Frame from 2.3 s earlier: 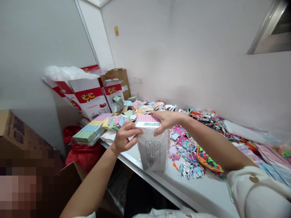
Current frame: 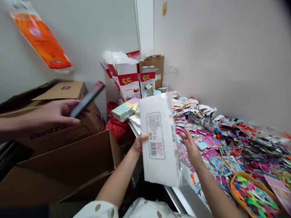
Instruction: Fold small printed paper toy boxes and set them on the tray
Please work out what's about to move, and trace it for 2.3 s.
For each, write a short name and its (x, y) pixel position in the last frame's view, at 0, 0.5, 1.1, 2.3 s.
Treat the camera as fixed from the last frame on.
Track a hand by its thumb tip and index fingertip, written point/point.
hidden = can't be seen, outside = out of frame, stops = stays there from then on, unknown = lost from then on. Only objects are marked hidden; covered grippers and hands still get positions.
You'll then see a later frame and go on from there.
plastic-wrapped white display tray of pastel toy boxes: (159, 139) (66, 148) (70, 163) (103, 169)
large open brown cardboard carton: (66, 173) (66, 173) (49, 187) (42, 192)
left hand: (147, 135)/(155, 134) (73, 146)/(45, 145) (79, 166)/(76, 146) (81, 170)/(88, 176)
right hand: (184, 141)/(184, 130) (166, 154)/(165, 149) (115, 178)/(117, 174) (118, 156)/(111, 161)

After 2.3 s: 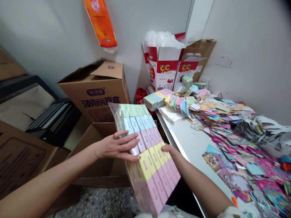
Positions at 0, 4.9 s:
left hand: (127, 149)/(137, 159) (139, 111)/(142, 110)

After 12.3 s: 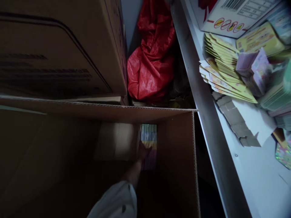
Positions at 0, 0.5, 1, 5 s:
plastic-wrapped white display tray of pastel toy boxes: (145, 144) (152, 157) stops
large open brown cardboard carton: (114, 160) (96, 158) (85, 159) hidden
left hand: (152, 146)/(143, 138) (144, 139)/(140, 135) outside (280, 72)/(249, 55)

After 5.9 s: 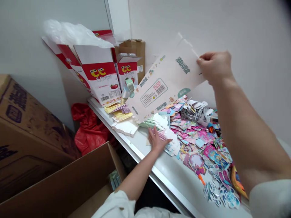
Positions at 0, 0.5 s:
stack of flat pastel toy box blanks: (157, 127) (153, 120)
left hand: (169, 140)/(154, 128) (170, 135)/(159, 122)

